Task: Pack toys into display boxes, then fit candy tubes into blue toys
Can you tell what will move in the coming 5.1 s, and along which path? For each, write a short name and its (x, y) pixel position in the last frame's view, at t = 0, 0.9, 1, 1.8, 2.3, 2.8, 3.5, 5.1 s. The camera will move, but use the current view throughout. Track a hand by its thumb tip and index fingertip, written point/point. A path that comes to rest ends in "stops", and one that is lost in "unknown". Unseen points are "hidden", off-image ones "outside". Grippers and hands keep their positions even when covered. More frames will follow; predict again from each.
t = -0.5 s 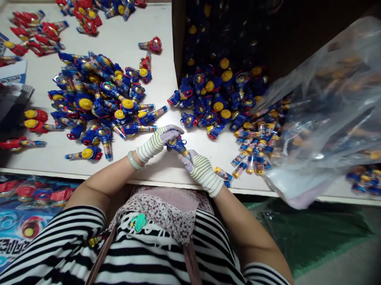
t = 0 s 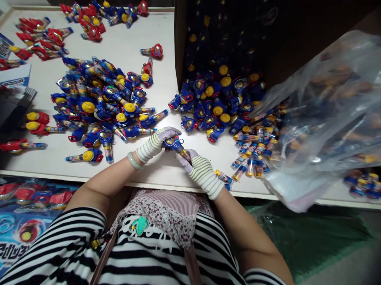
blue toy with yellow disc: (189, 123) (189, 123) (189, 123) (184, 138) (182, 141) (185, 144) (179, 136) hidden
candy tube with yellow cap: hidden hidden (239, 159) (195, 153) (192, 157) (192, 164) (189, 153) hidden
candy tube with yellow cap: (224, 177) (224, 177) (224, 177) (224, 177) (224, 177) (224, 177) (224, 177) (218, 168)
right hand: (180, 156)/(183, 155) (240, 161)/(240, 154) (234, 160)/(240, 154) (191, 155)/(192, 147) (187, 156)/(184, 158) (191, 151)/(182, 162) (183, 152)/(184, 155) (219, 172)/(217, 165)

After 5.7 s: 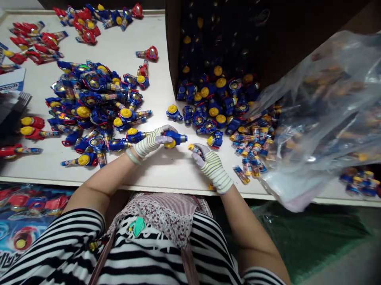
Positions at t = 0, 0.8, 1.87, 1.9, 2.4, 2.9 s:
candy tube with yellow cap: (196, 150) (191, 155) (185, 158) (186, 159) (183, 164) hidden
left hand: (174, 140)/(176, 134) (174, 136)/(178, 141) (181, 136)/(180, 131) (181, 137)/(180, 131) (180, 137)/(181, 131) (158, 122)/(157, 108)
right hand: (194, 154)/(193, 146) (188, 157)/(188, 151) (181, 156)/(183, 155) (181, 155)/(182, 156) (177, 153)/(169, 162) (241, 176)/(244, 169)

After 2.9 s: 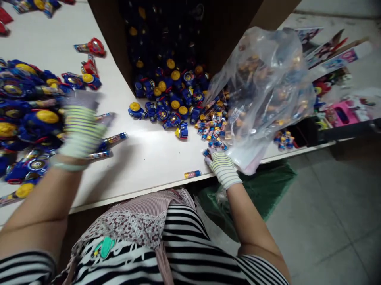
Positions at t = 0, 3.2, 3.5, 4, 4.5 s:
blue toy with yellow disc: hidden (157, 140) (153, 141) (140, 143) hidden
candy tube with yellow cap: (192, 174) (171, 150) (168, 157) (153, 163) hidden
left hand: (115, 123)/(108, 107) (162, 135)/(160, 131) (161, 145)/(159, 134) (145, 140)/(143, 129) (133, 106)/(120, 97)
right hand: (208, 156)/(210, 150) (169, 152)/(171, 150) (165, 147)/(162, 158) (158, 152)/(153, 160) (210, 149)/(212, 144)

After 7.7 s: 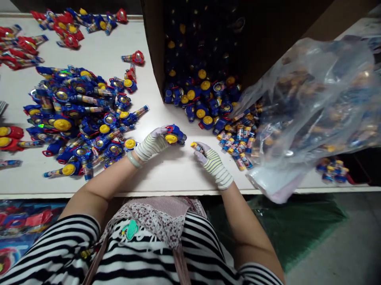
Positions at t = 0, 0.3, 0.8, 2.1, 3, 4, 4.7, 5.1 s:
candy tube with yellow cap: (198, 148) (190, 149) (186, 162) hidden hidden hidden hidden hidden
blue toy with yellow disc: hidden hidden hidden (172, 139) (175, 147) hidden hidden hidden
right hand: (194, 152)/(192, 144) (186, 151)/(185, 144) (183, 152)/(176, 161) (222, 133)/(219, 132) (182, 157)/(181, 162) (220, 141)/(224, 138) (186, 150)/(187, 143) (182, 149)/(182, 149)

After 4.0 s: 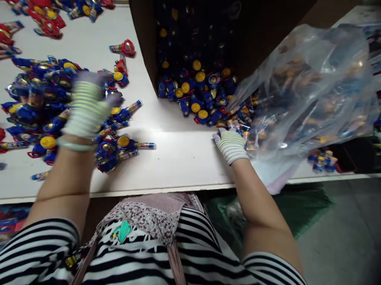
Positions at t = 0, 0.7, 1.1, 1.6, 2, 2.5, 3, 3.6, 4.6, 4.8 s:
blue toy with yellow disc: hidden (168, 125) (168, 131) (156, 129) hidden hidden hidden hidden hidden hidden
candy tube with yellow cap: hidden (183, 143) (182, 147) (168, 149) hidden hidden hidden hidden hidden hidden
blue toy with yellow disc: hidden hidden (175, 112) (175, 112) (175, 112) (171, 118) (166, 138) (151, 145) (84, 137) hidden
candy tube with yellow cap: hidden (199, 139) (199, 139) (199, 139) (195, 143) (193, 145) (180, 151) (162, 163) (104, 150) hidden
left hand: (139, 103)/(138, 86) (174, 123)/(170, 115) (171, 126)/(169, 121) (162, 128)/(159, 121) unknown
right hand: (215, 135)/(220, 132) (182, 145)/(182, 138) (177, 144)/(177, 145) (162, 145)/(160, 148) (195, 147)/(197, 141) (190, 146)/(189, 141) (176, 150)/(178, 148) (171, 150)/(170, 166) (127, 141)/(130, 140) (132, 151)/(133, 131)

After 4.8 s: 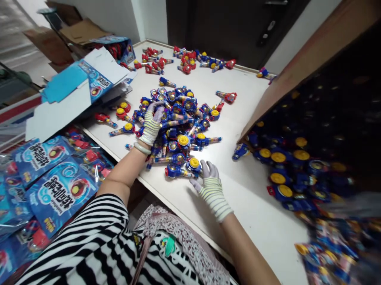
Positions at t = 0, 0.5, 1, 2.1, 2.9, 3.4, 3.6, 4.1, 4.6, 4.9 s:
blue toy with yellow disc: (240, 151) (240, 151) (240, 151) (245, 181) (256, 197) (241, 193) (243, 201) (228, 192) hidden hidden
candy tube with yellow cap: hidden hidden hidden (291, 229) (251, 214) (244, 213) (242, 226) (225, 217) hidden hidden
candy tube with yellow cap: hidden hidden hidden hidden hidden hidden hidden hidden (287, 226) (276, 223)
heap of blue toys with candy tubes: (173, 123) (171, 121) (160, 107) (182, 127) stops
left hand: (165, 107)/(167, 105) (188, 139)/(194, 128) (165, 108)/(166, 99) (253, 185)/(243, 170) (264, 206)/(263, 192) (249, 202)/(246, 188) (251, 212)/(250, 195) (236, 200)/(235, 184) (242, 158)/(244, 148) (265, 168)/(275, 155)
right hand: (193, 177)/(202, 161) (183, 162)/(187, 146) (165, 140)/(166, 123) (287, 231)/(289, 220) (248, 212)/(247, 205) (241, 212)/(239, 209) (247, 212)/(228, 217) (232, 205)/(216, 206) (295, 231)/(287, 219) (277, 225)/(278, 218)

